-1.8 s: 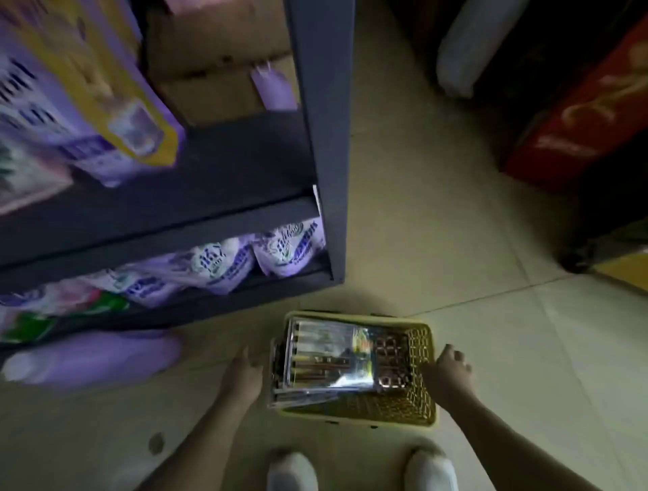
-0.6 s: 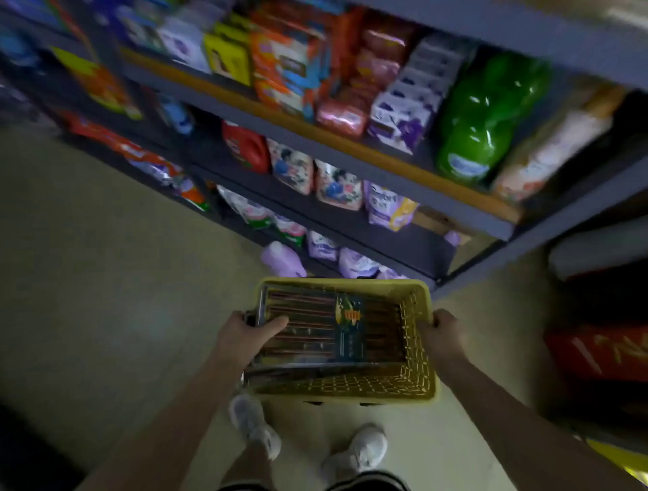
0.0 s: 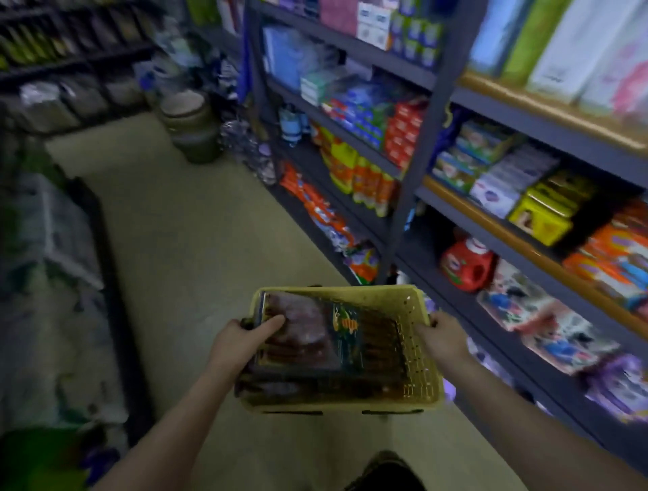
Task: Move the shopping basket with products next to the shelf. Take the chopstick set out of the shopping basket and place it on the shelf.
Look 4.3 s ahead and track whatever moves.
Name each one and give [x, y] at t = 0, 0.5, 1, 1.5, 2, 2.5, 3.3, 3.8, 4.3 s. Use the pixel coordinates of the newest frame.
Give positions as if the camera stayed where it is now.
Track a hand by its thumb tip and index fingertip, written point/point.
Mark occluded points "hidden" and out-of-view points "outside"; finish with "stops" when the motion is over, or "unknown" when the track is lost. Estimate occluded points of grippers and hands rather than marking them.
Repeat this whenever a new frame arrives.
yellow plastic shopping basket: [344, 349] [232, 197] [162, 125] [131, 75] [119, 51] [129, 49] [155, 39] [156, 38] [149, 27]
pack of brown chopsticks: [326, 336] [326, 336] [326, 336] [326, 336] [326, 336] [326, 336] [326, 336] [326, 336] [159, 33]
left hand: [284, 317]/[273, 335] [184, 177]/[173, 189] [123, 107]/[116, 125] [102, 56]/[104, 75] [97, 40]/[97, 50] [117, 30]/[118, 46] [151, 29]/[151, 35] [154, 25]/[158, 30] [138, 22]/[145, 23]
right hand: [414, 324]/[431, 333] [282, 182]/[285, 185] [200, 111]/[205, 117] [168, 72]/[165, 71] [150, 51]/[149, 49] [155, 55]/[157, 57] [171, 44]/[172, 47] [168, 44]/[177, 44] [153, 35]/[161, 31]

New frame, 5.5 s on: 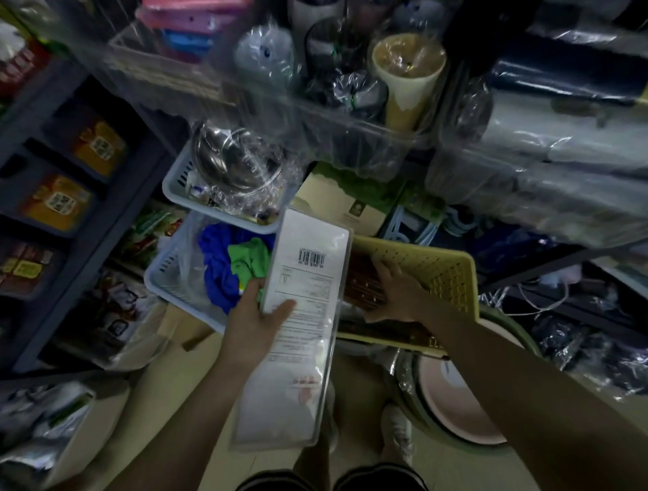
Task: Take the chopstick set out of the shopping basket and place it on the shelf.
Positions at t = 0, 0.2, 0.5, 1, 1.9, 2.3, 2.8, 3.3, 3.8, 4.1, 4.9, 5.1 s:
pack of brown chopsticks: [367, 285] [361, 284] [414, 269] outside hidden hidden hidden hidden hidden hidden hidden outside
pack of brown chopsticks: [294, 329] [290, 322] [335, 300] [594, 416] hidden hidden hidden hidden outside outside hidden outside
left hand: [290, 298]/[278, 284] [286, 297]/[278, 282] [321, 296]/[313, 269] [647, 437]/[614, 375] unknown
right hand: [359, 318]/[373, 253] [353, 318]/[367, 246] [407, 282]/[432, 235] outside unknown

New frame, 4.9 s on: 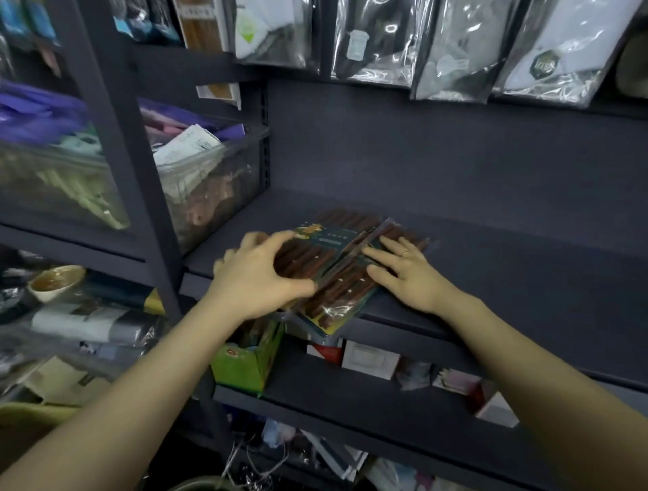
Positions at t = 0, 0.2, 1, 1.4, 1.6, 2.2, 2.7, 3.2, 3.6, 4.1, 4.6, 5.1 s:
pack of brown chopsticks: [364, 278] [344, 258] [274, 281] stops
pack of brown chopsticks: [316, 246] [291, 246] [238, 253] stops
pack of brown chopsticks: outside outside outside outside outside [10, 461] [40, 466] outside outside [394, 197] [287, 224] [251, 213]
pack of brown chopsticks: hidden hidden hidden hidden hidden outside outside outside [159, 482] [278, 166] [302, 259] [307, 238]
left hand: [316, 284]/[296, 227] [307, 281]/[276, 238] [155, 391]/[165, 366] outside outside outside outside/[0, 431] outside outside/[79, 433] [299, 370]/[293, 289] [262, 277]/[276, 223] [220, 269]/[231, 218]
right hand: [367, 267]/[361, 249] [353, 234]/[378, 222] [182, 398]/[187, 397] outside/[44, 483] outside outside/[2, 408] [38, 465]/[30, 460] outside outside [456, 271]/[439, 274] [312, 242]/[310, 252] [343, 246]/[345, 254]

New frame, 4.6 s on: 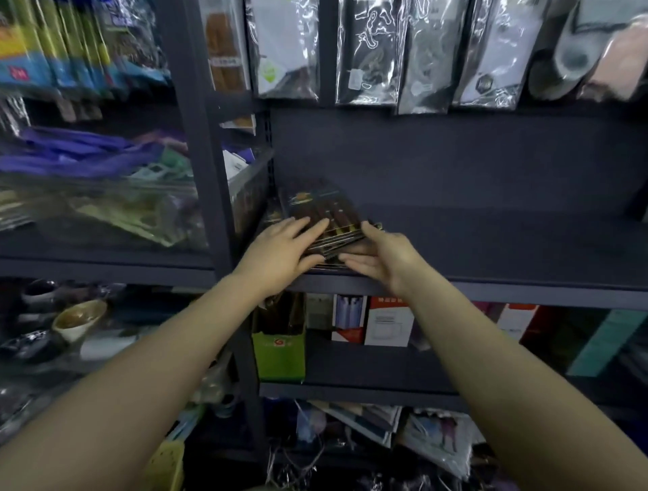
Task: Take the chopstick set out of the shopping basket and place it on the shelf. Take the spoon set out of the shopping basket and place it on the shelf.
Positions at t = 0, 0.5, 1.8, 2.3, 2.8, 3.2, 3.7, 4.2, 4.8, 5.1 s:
pack of brown chopsticks: [324, 218] [289, 215] hidden hidden hidden hidden hidden hidden [278, 227] [278, 227]
pack of brown chopsticks: [349, 238] [344, 225] hidden hidden hidden hidden hidden hidden [337, 218] [337, 218]
bunch of packaged metal spoons: hidden hidden hidden outside [165, 464] [166, 467] [156, 463] [167, 439] [509, 476] outside
metal spoons in blue-tabbed sleeves: hidden hidden hidden outside outside outside outside [78, 472] [362, 474] [553, 327]
left hand: [322, 256]/[325, 214] [279, 259]/[280, 219] unknown
right hand: [358, 222]/[350, 234] [373, 226]/[375, 232] unknown

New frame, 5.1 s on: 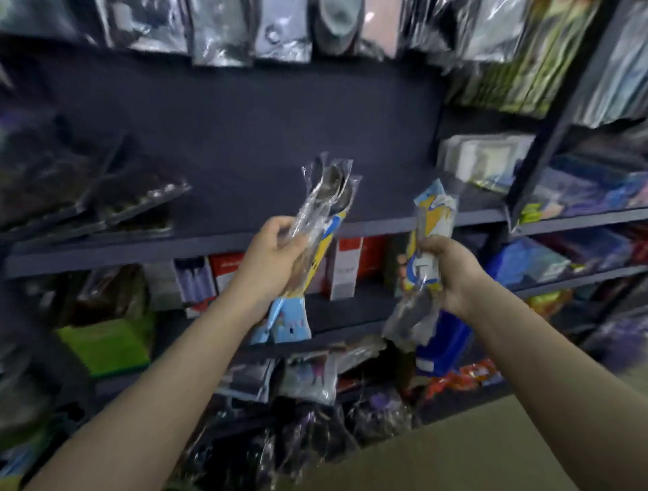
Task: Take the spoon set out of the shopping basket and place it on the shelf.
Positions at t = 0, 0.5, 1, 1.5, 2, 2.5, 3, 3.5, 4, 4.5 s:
bunch of packaged metal spoons: [425, 265] [412, 192] [394, 177] [400, 178] stops
metal spoons in blue-tabbed sleeves: [309, 248] [350, 193] [356, 184] stops
left hand: [305, 231]/[307, 223] [351, 179]/[355, 175] [376, 178]/[366, 180] [261, 342]/[254, 329] outside outside outside outside outside outside
right hand: [418, 244]/[411, 251] [412, 162]/[403, 174] [416, 162]/[407, 164] [311, 311]/[299, 321] outside outside outside outside outside outside

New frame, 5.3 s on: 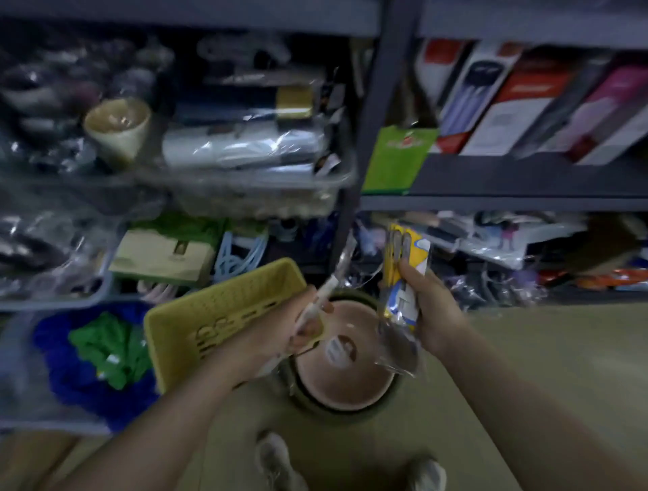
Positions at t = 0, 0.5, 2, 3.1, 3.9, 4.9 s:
bunch of yellow-carded spoons: [403, 294] outside outside hidden hidden hidden
metal spoon on yellow card: [316, 304] outside outside hidden hidden hidden
left hand: [321, 287]/[334, 319] outside outside outside outside [560, 15]/outside
right hand: [401, 262]/[390, 260] outside outside outside outside outside

